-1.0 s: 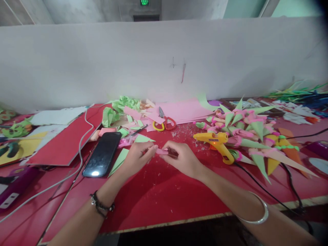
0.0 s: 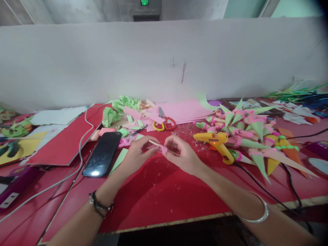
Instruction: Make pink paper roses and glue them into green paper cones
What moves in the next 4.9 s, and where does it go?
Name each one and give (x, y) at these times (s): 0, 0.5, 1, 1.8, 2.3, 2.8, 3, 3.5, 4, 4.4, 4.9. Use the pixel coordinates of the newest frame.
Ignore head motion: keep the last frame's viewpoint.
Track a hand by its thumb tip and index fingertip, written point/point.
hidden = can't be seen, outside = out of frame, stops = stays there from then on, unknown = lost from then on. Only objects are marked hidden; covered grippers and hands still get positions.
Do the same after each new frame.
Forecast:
thin wooden stick: (158, 145) (163, 146) (170, 151) (174, 152) (183, 153) (181, 157) (182, 158) (183, 156) (170, 146) (163, 138) (163, 138)
curled pink paper petals: (163, 149) (163, 149) (161, 149) (163, 150) (163, 147) (162, 153) (160, 152) (163, 149) (145, 137) (158, 149) (160, 149)
left hand: (157, 147)/(160, 146) (157, 146)/(158, 140) (156, 145)/(159, 149) (154, 142)/(155, 157) (155, 141)/(156, 156) (157, 146)/(150, 157) (156, 144)/(152, 158) (157, 145)/(157, 150) (145, 137)/(144, 141) (158, 146)/(158, 148) (158, 145)/(158, 147)
right hand: (164, 153)/(165, 148) (163, 150)/(158, 150) (162, 152)/(159, 157) (162, 152)/(161, 157) (164, 151)/(163, 150) (161, 156)/(168, 166) (162, 156)/(167, 162) (162, 155)/(161, 148) (172, 143)/(168, 129) (162, 151)/(160, 146) (160, 154)/(157, 147)

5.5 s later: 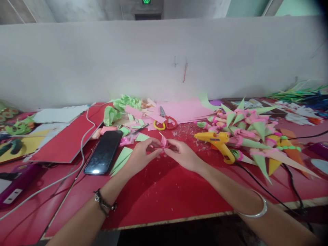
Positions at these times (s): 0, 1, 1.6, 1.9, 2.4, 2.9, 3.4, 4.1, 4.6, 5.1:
curled pink paper petals: (149, 146) (149, 146) (149, 146) (149, 146) (149, 146) (149, 146) (149, 146) (150, 145) (153, 145) (161, 147)
left hand: (162, 149)/(162, 147) (157, 150)/(160, 151) (157, 150)/(160, 151) (158, 151)/(160, 152) (156, 149)/(158, 150) (155, 150)/(159, 151) (156, 148)/(158, 150) (145, 145)/(149, 141) (150, 144)/(152, 144) (158, 151)/(159, 150)
right hand: (164, 149)/(159, 146) (163, 151)/(160, 147) (163, 152)/(160, 148) (166, 152)/(161, 145) (170, 147)/(164, 145) (167, 146)/(167, 146) (171, 147)/(171, 148) (173, 145)/(174, 148) (170, 143)/(170, 144) (166, 147)/(165, 146)

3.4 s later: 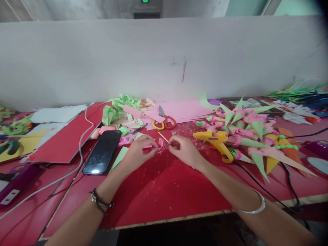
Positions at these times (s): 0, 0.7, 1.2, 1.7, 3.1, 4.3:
curled pink paper petals: (148, 146) (149, 145) (152, 145) (160, 147) (157, 137) (160, 144)
left hand: (155, 148)/(157, 150) (144, 145)/(148, 141) (149, 144)/(151, 144) (157, 151)/(158, 149) (153, 144)/(155, 144) (159, 147)/(159, 149)
right hand: (170, 147)/(170, 148) (172, 144)/(173, 148) (169, 143)/(169, 144) (165, 146)/(164, 145) (173, 140)/(175, 138) (173, 143)/(173, 143)

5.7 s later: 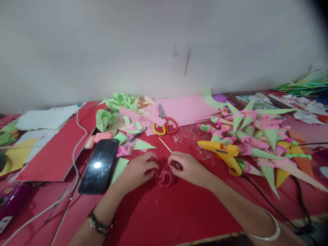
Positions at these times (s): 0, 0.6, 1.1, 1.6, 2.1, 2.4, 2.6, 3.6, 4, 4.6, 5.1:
curled pink paper petals: (168, 176) (168, 165) stops
curled pink paper petals: (160, 177) (159, 175) (160, 174) (158, 173) (172, 181) (171, 181) (169, 177) (156, 153) (152, 152) stops
yellow hot glue gun: (223, 152) (223, 152) (223, 152) (223, 152) (223, 152) (223, 152) (223, 152) (220, 149) (221, 130) (181, 146) (181, 147)
left hand: (152, 170)/(158, 172) (154, 187)/(155, 188) (157, 187)/(157, 184) (154, 183)/(154, 186) (160, 187)/(162, 188) (161, 189)/(160, 190) (164, 190)/(162, 189) (150, 162)/(152, 163) (141, 159)/(146, 157) (141, 158)/(144, 159) (142, 159)/(144, 160)
right hand: (173, 167)/(171, 169) (175, 159)/(175, 160) (175, 161)/(170, 160) (179, 162)/(173, 162) (190, 206)/(186, 176) (175, 191)/(171, 186) (173, 187)/(170, 185) (222, 156)/(226, 154) (208, 142)/(219, 139) (180, 159)/(184, 151) (182, 159)/(184, 153)

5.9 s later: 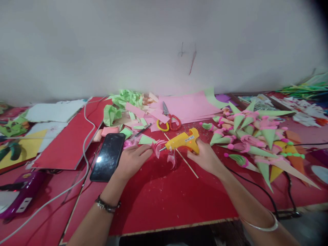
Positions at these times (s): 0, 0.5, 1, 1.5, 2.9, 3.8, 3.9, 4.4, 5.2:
curled pink paper petals: (171, 160) (171, 160) (171, 160) (171, 160) (171, 160) (167, 161) (166, 163) stops
curled pink paper petals: (158, 148) (158, 148) (158, 148) (158, 147) (154, 157) (161, 162) stops
yellow hot glue gun: (186, 140) (187, 139) (187, 138) (192, 134) (212, 139) stops
left hand: (148, 152)/(150, 153) (148, 151)/(149, 154) (148, 152)/(150, 154) (149, 152)/(150, 153) (148, 164)/(149, 165) (155, 169)/(156, 169) stops
right hand: (189, 151)/(189, 147) (190, 149)/(190, 147) (190, 148)/(192, 146) (188, 144)/(195, 142) (176, 156)/(171, 155) (172, 159)/(174, 160) (171, 160)/(173, 162) (174, 165)/(173, 166) (170, 163)/(169, 164)

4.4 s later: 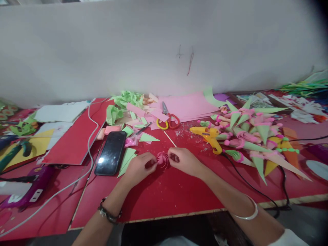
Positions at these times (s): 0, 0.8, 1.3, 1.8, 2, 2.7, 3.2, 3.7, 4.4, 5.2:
left hand: (155, 164)/(156, 164) (157, 163)/(157, 164) (160, 164)/(158, 164) (161, 163)/(157, 163) (160, 162)/(157, 164) (160, 163)/(157, 163) (160, 162)/(157, 163) (160, 162)/(157, 164) (163, 175)/(160, 155) (158, 165)/(161, 154)
right hand: (172, 160)/(171, 161) (169, 158)/(167, 159) (168, 159)/(167, 159) (167, 160)/(166, 161) (168, 160)/(166, 162) (167, 160)/(163, 160) (166, 159)/(162, 160) (167, 160)/(163, 161) (167, 177)/(159, 153) (166, 169)/(159, 152)

